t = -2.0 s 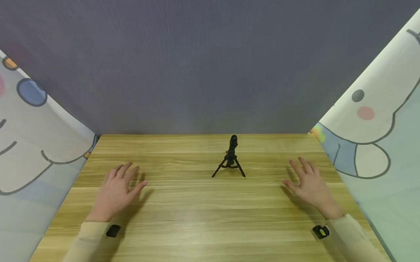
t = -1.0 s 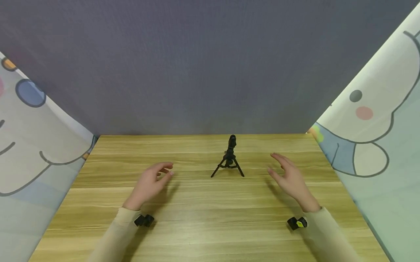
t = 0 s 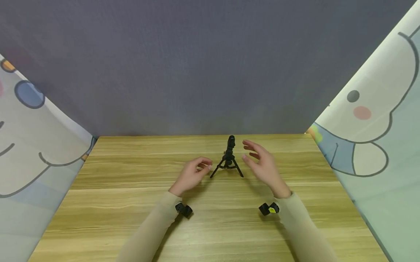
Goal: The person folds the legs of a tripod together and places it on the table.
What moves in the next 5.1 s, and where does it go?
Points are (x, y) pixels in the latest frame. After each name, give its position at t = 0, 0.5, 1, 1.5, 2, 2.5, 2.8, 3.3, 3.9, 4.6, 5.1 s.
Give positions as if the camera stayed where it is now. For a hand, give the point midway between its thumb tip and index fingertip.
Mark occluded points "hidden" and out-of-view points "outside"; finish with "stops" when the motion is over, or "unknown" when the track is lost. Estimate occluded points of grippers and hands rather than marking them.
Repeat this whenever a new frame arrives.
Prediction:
left hand: (211, 167) (219, 167) (222, 166) (222, 166) stops
right hand: (244, 149) (233, 143) (230, 142) (229, 142) (230, 142) (230, 143) (229, 143) (232, 143) (234, 143) (239, 156) (236, 165)

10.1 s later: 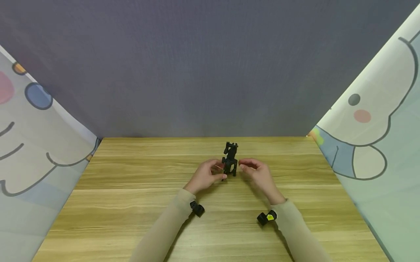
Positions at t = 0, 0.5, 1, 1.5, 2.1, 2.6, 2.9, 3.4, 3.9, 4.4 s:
black mini tripod: (230, 160) (230, 159) (230, 159) (229, 159) (229, 159) (223, 162) (220, 165) (219, 169) stops
left hand: (226, 172) (226, 178) (226, 179) (224, 179) (216, 174) (205, 170) (202, 170) stops
right hand: (240, 166) (240, 154) (235, 147) (233, 145) (245, 146) (247, 152) (245, 158) (243, 166) (242, 170) (244, 170)

